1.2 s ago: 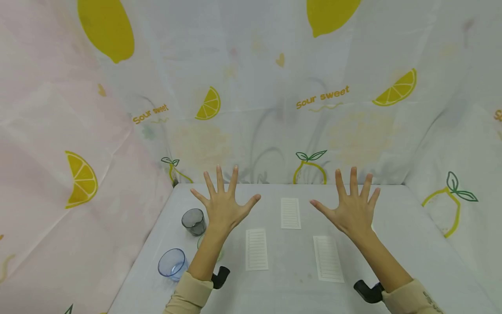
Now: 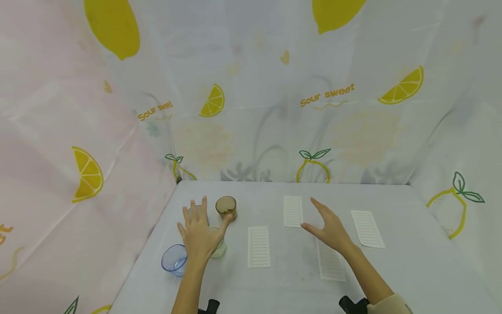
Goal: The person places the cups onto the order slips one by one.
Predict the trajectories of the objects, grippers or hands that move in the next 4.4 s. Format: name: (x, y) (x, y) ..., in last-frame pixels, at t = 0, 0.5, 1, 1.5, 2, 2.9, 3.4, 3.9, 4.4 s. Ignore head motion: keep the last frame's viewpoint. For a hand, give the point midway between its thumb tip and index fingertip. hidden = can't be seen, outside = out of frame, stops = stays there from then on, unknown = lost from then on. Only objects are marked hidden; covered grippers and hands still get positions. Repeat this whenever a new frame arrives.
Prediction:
blue glass cup: (175, 260) (175, 260) (175, 260) (177, 259) (177, 259) (180, 246) (188, 242) (209, 240) (229, 242)
left hand: (213, 208) (177, 234) (163, 248) (167, 256) (169, 261) (174, 247) (184, 243) (204, 242) (225, 243)
right hand: (303, 213) (283, 228) (271, 240) (264, 244) (264, 248) stops

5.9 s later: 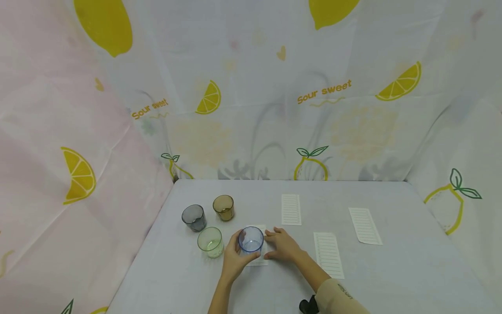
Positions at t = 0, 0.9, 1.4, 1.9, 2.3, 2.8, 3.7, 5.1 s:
left hand: (247, 242) (252, 240) (254, 240) (253, 244) (252, 245) (244, 247) (202, 256) (196, 254)
right hand: (260, 249) (260, 249) (259, 249) (259, 249) (258, 248) (260, 249) (270, 236) (291, 208)

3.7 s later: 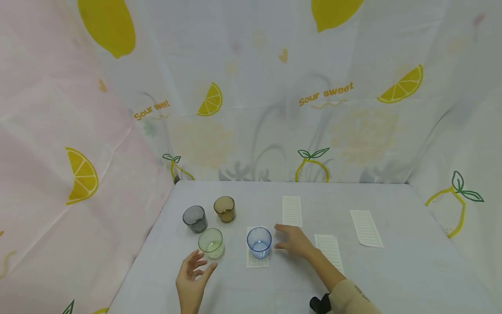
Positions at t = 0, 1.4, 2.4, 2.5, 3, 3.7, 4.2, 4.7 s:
left hand: (203, 257) (197, 255) (202, 254) (202, 254) (203, 253) (204, 248) (205, 243) (204, 238)
right hand: (271, 238) (292, 209) stops

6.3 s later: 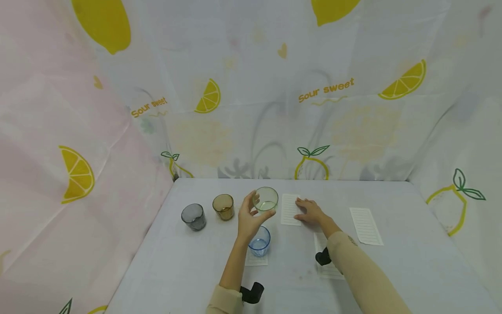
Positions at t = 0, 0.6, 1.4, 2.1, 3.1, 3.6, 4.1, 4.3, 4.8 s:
green glass cup: (265, 201) (279, 197) (288, 196) (289, 199) (293, 200) stops
left hand: (259, 201) (274, 196) (285, 196) (286, 200) stops

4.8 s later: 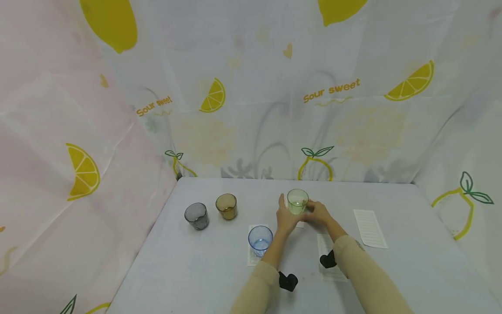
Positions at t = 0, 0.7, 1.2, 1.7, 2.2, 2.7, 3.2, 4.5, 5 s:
white paper order slip: (331, 270) (331, 270) (331, 270) (331, 270) (331, 270) (331, 270) (331, 270) (332, 257) (331, 256)
left hand: (290, 203) (227, 204) (194, 216) (192, 219) stops
right hand: (298, 211) (298, 212) (297, 212) (297, 212) (304, 210) (328, 232) (337, 254) (338, 259) (336, 259)

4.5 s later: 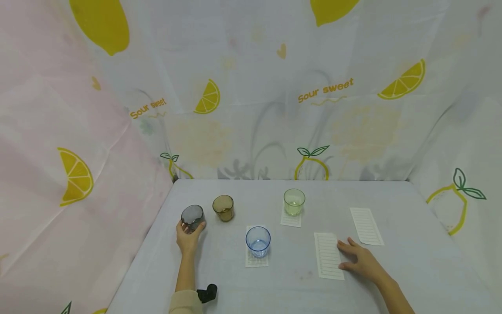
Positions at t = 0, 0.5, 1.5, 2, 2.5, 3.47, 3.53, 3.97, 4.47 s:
gray glass cup: (193, 217) (193, 217) (192, 217) (192, 217) (193, 217) (198, 210) (198, 210) (204, 204) (216, 202)
left hand: (187, 222) (187, 222) (186, 220) (187, 221) (187, 220) (191, 212) (192, 211) (200, 207) (211, 204)

